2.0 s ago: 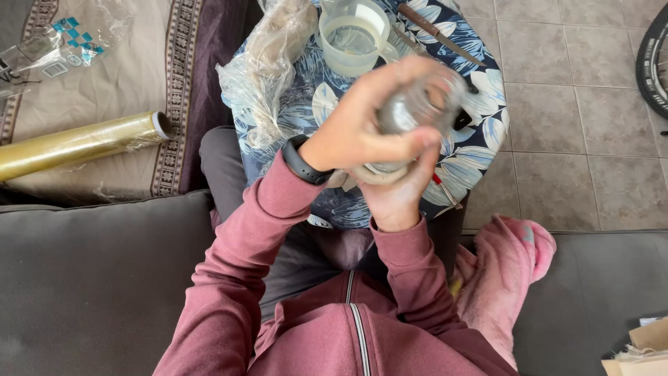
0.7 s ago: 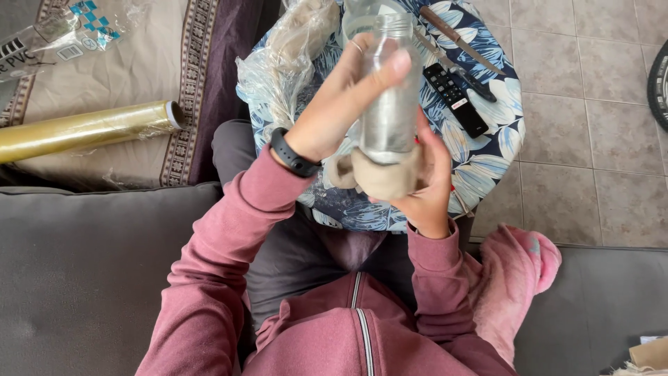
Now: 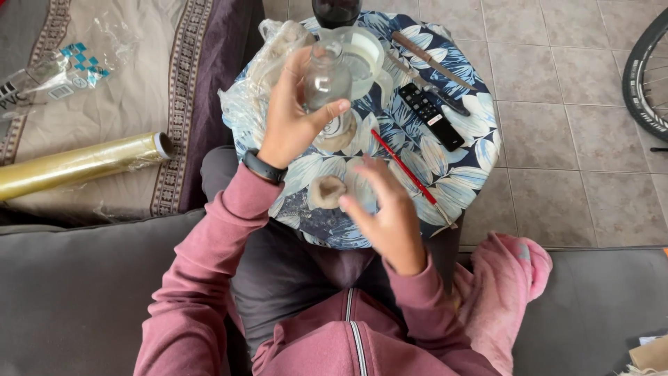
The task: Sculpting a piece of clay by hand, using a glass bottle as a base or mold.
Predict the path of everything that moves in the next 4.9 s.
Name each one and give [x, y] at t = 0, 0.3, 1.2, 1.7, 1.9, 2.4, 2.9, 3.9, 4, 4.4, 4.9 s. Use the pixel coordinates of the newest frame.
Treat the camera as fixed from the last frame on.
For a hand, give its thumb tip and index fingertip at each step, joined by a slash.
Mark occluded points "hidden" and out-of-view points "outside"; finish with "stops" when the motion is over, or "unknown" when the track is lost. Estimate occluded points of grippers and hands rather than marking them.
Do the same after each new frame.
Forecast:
glass bottle with clay on its base: [328, 96] [336, 103] [343, 122] [345, 182] [319, 189] [301, 166] [304, 147] [318, 166] stops
black-handled knife: [428, 86] [428, 86] [428, 86] [428, 86] [428, 86] [428, 86] [457, 91] [376, 160] [375, 160] stops
left hand: [349, 108]/[320, 49] [355, 117]/[328, 63] [365, 130]/[339, 79] [352, 169]/[337, 130] [300, 160]/[292, 134] [266, 157]/[268, 130] [282, 142]/[268, 130] [317, 193]/[278, 161] [316, 194]/[277, 162] [318, 196]/[277, 165] [321, 200]/[281, 165]
right hand: [342, 199]/[354, 167] [305, 222]/[318, 181] [341, 199]/[365, 152] [386, 230]/[359, 158] [423, 125]/[429, 99] [436, 111]/[446, 99] [465, 117]/[470, 108] [386, 219]/[386, 184] stops

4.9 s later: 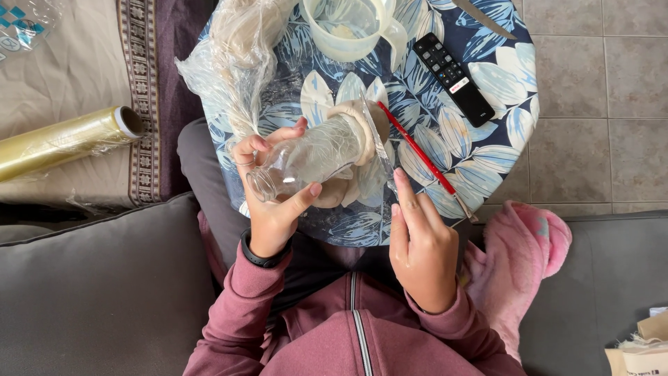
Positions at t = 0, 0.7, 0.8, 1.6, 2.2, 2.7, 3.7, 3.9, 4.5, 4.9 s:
glass bottle with clay on its base: [317, 153] [325, 159] [325, 160] [333, 162] [332, 161] [341, 173] [347, 171] [345, 171] [344, 178] [348, 177]
black-handled knife: [388, 170] [402, 178] [405, 182] [411, 194] [443, 200] [432, 185] [441, 175] [438, 176] [438, 181] [484, 179]
left hand: [320, 190]/[267, 150] [324, 200]/[279, 155] [325, 202]/[279, 155] [316, 195]/[297, 147] [318, 195]/[296, 148] [335, 221]/[322, 164] [337, 220]/[326, 163] [338, 220]/[327, 163] [337, 231]/[332, 173] [336, 224]/[335, 165]
right hand: [398, 207]/[398, 171] [422, 216]/[413, 176] [428, 215]/[417, 174] [419, 229]/[421, 189] [455, 255]/[454, 215] [436, 224]/[431, 188] [432, 221]/[430, 186] [432, 223]/[427, 186] [451, 226]/[434, 189] [472, 213]/[452, 178]

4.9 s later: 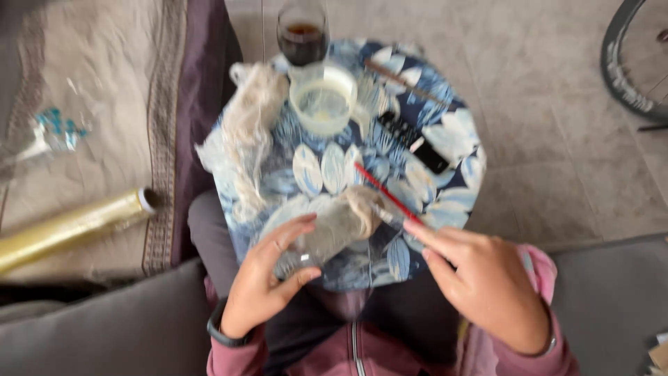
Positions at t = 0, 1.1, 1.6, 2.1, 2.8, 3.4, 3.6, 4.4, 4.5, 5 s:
glass bottle with clay on its base: [326, 233] [307, 213] [303, 213] [297, 200] [298, 214] [298, 213] [303, 213] stops
black-handled knife: [397, 222] [370, 235] [376, 240] [422, 223] [417, 219] stops
left hand: [320, 275]/[314, 224] [287, 257]/[286, 230] [281, 257]/[277, 211] [275, 225]/[260, 183] [273, 242]/[265, 213] [274, 240]/[265, 210] [274, 242]/[269, 214] [289, 257]/[284, 220] [289, 256]/[284, 220] [286, 242]/[278, 210]
right hand: [432, 254]/[410, 226] [396, 270]/[384, 242] [395, 270]/[391, 241] [437, 233]/[427, 216] [330, 226]/[338, 190] [352, 237]/[354, 210] [344, 217]/[347, 166] [340, 175]/[338, 154] [348, 170]/[340, 153] [353, 216]/[345, 189]

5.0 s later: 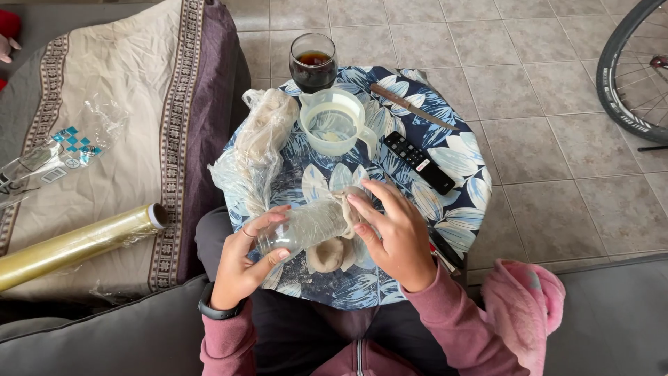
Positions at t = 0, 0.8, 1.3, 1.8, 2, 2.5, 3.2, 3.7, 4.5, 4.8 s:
glass bottle with clay on its base: [312, 222] [312, 215] [308, 214] [309, 211] [307, 210] [307, 210] [308, 209] [306, 214] [305, 209] [302, 208]
left hand: [293, 249]/[285, 218] [287, 239]/[277, 210] [287, 237]/[275, 207] [284, 232]/[272, 204] [282, 232]/[269, 203] [283, 230]/[269, 202] [283, 231]/[271, 203] [284, 236]/[272, 205] [268, 226]/[258, 204] [247, 219]/[259, 206]
right hand: [356, 221]/[348, 198] [361, 254]/[356, 221] [351, 246]/[348, 212] [347, 232]/[344, 199] [356, 241]/[349, 215] [343, 211]/[355, 170] [348, 201]/[364, 155] [347, 189]/[362, 147] [356, 176]/[341, 158] [332, 201]/[331, 163]

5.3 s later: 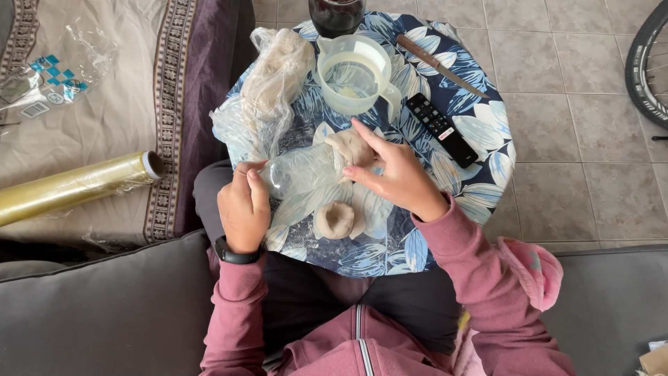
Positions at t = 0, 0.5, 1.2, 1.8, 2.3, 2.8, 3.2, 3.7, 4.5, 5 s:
glass bottle with clay on its base: [313, 166] [312, 166] [308, 163] [307, 162] [312, 167] [316, 172] [316, 171] [316, 178] [322, 176] [320, 168]
left hand: [249, 172]/[262, 169] [251, 170]/[263, 171] [250, 164]/[262, 170] [250, 161]/[260, 175] [257, 170]/[267, 169] [260, 180]/[266, 177] [260, 178]/[268, 174] [272, 185]/[276, 176] [279, 187]/[283, 170] [267, 177]/[277, 170]
right hand: [348, 171]/[350, 120] [350, 155]/[351, 121] [356, 163]/[350, 118] [344, 176]/[353, 116] [350, 170]/[356, 107] [349, 152]/[346, 133] [342, 151]/[336, 129] [325, 155]/[331, 144] [341, 132]/[314, 132] [351, 183]/[358, 127]

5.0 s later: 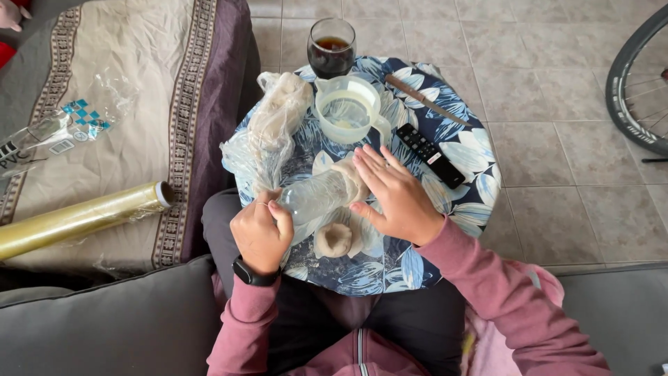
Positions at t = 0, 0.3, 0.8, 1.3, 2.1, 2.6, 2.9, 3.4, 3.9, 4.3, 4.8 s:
glass bottle with clay on its base: [318, 193] [319, 195] [318, 193] [319, 193] [315, 188] [313, 185] [313, 184] [317, 186] [326, 192] [347, 165] [290, 251]
left hand: [271, 202]/[280, 195] [275, 204]/[282, 195] [276, 202]/[282, 193] [280, 201]/[284, 192] [271, 194]/[278, 195] [266, 192]/[272, 199] [270, 193]/[274, 200] [265, 190]/[277, 191] [258, 177]/[277, 185] [314, 177]/[295, 109] [342, 273]/[318, 207]
right hand: [347, 206]/[352, 155] [347, 206]/[350, 160] [345, 204]/[348, 161] [357, 180]/[340, 165] [331, 217]/[348, 156] [341, 203]/[351, 156] [335, 207]/[348, 156] [349, 186]/[356, 137] [376, 198]/[361, 152] [413, 172]/[374, 157] [434, 258]/[356, 214]

